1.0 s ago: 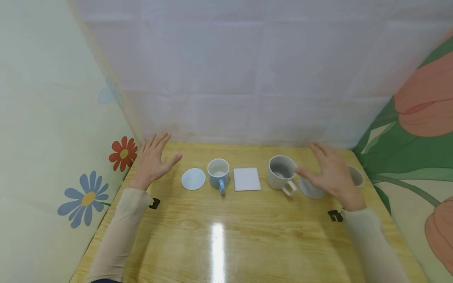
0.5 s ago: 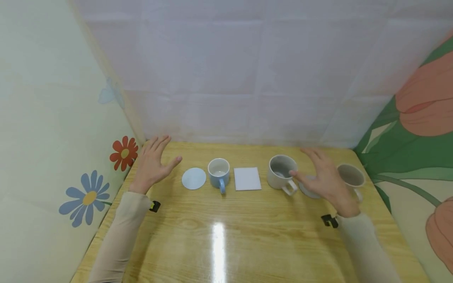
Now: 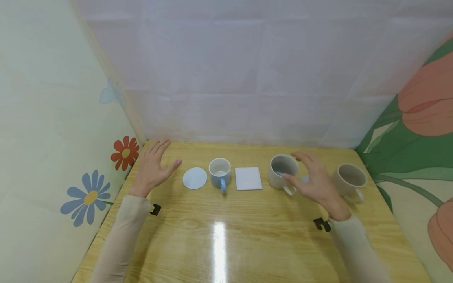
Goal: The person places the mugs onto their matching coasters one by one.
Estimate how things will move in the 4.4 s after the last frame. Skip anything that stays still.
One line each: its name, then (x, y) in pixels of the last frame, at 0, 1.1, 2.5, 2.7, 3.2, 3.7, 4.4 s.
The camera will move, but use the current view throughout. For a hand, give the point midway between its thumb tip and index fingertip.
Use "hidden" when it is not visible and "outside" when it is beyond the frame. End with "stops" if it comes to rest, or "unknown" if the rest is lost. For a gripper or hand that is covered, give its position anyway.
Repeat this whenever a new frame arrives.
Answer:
left hand: (177, 151) (180, 163) (186, 171) (187, 173) (190, 175) (190, 177) (191, 179)
right hand: (293, 165) (277, 173) (251, 183) (248, 185) (242, 187) (238, 187) (231, 190)

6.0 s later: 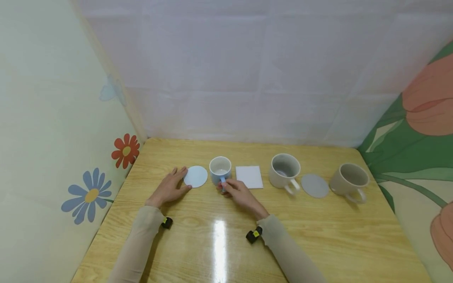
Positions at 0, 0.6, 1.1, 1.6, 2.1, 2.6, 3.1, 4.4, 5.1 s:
small blue mug: (221, 171) (221, 171) (221, 167) (216, 165) (213, 163) (210, 162) (208, 162) (202, 161) (198, 162)
right hand: (223, 186) (224, 188) (224, 184) (222, 182) (219, 181) (218, 179) (216, 180) (205, 179) (201, 180)

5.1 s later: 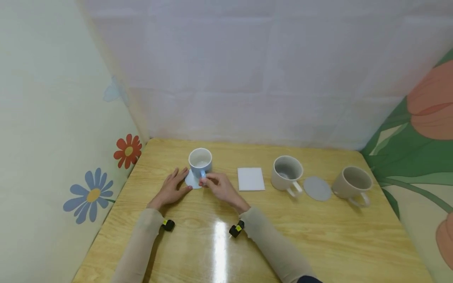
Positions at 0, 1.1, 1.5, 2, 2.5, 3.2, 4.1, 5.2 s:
small blue mug: (200, 163) (198, 166) (197, 167) stops
right hand: (203, 182) (199, 184) (198, 185) (196, 187) (194, 187) (194, 187) (196, 189) (202, 188)

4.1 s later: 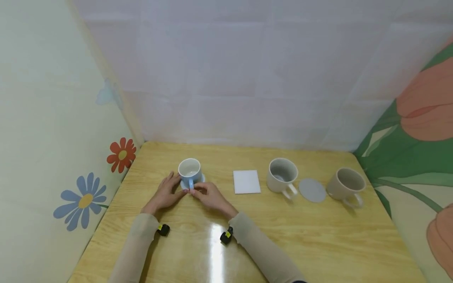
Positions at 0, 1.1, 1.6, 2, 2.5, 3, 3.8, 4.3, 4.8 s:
left hand: (188, 183) (184, 180) (182, 178) (181, 175) (182, 174) (186, 174) (197, 174) (202, 174) (205, 175)
right hand: (191, 192) (198, 191) (201, 190) (207, 188) (213, 187) (221, 187) (231, 187) (239, 186) (247, 184)

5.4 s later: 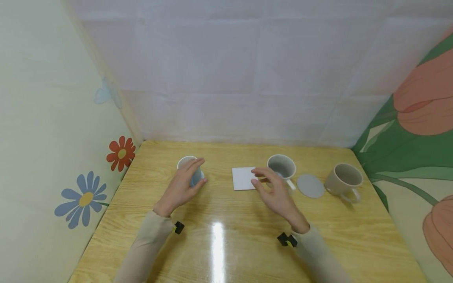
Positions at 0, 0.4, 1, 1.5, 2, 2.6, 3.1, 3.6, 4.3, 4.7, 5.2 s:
left hand: (209, 170) (213, 170) (220, 173) (225, 174) (230, 174) (233, 174) (235, 172) (236, 173) (239, 175) (239, 177) unknown
right hand: (256, 178) (264, 177) (276, 176) (282, 176) (290, 177) (298, 177) (304, 176) (303, 180) (300, 185) (298, 186) (297, 187)

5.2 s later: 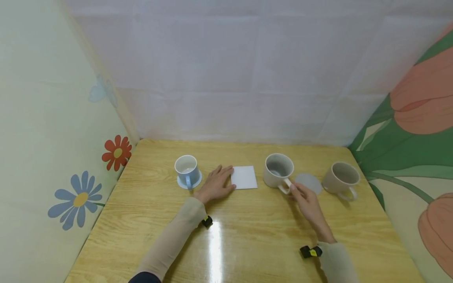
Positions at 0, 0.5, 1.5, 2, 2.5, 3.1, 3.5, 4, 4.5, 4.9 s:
large white mug: (278, 171) (278, 171) (278, 171) (278, 170) (277, 170) (277, 169) (277, 167) (274, 166) (271, 165) (270, 164)

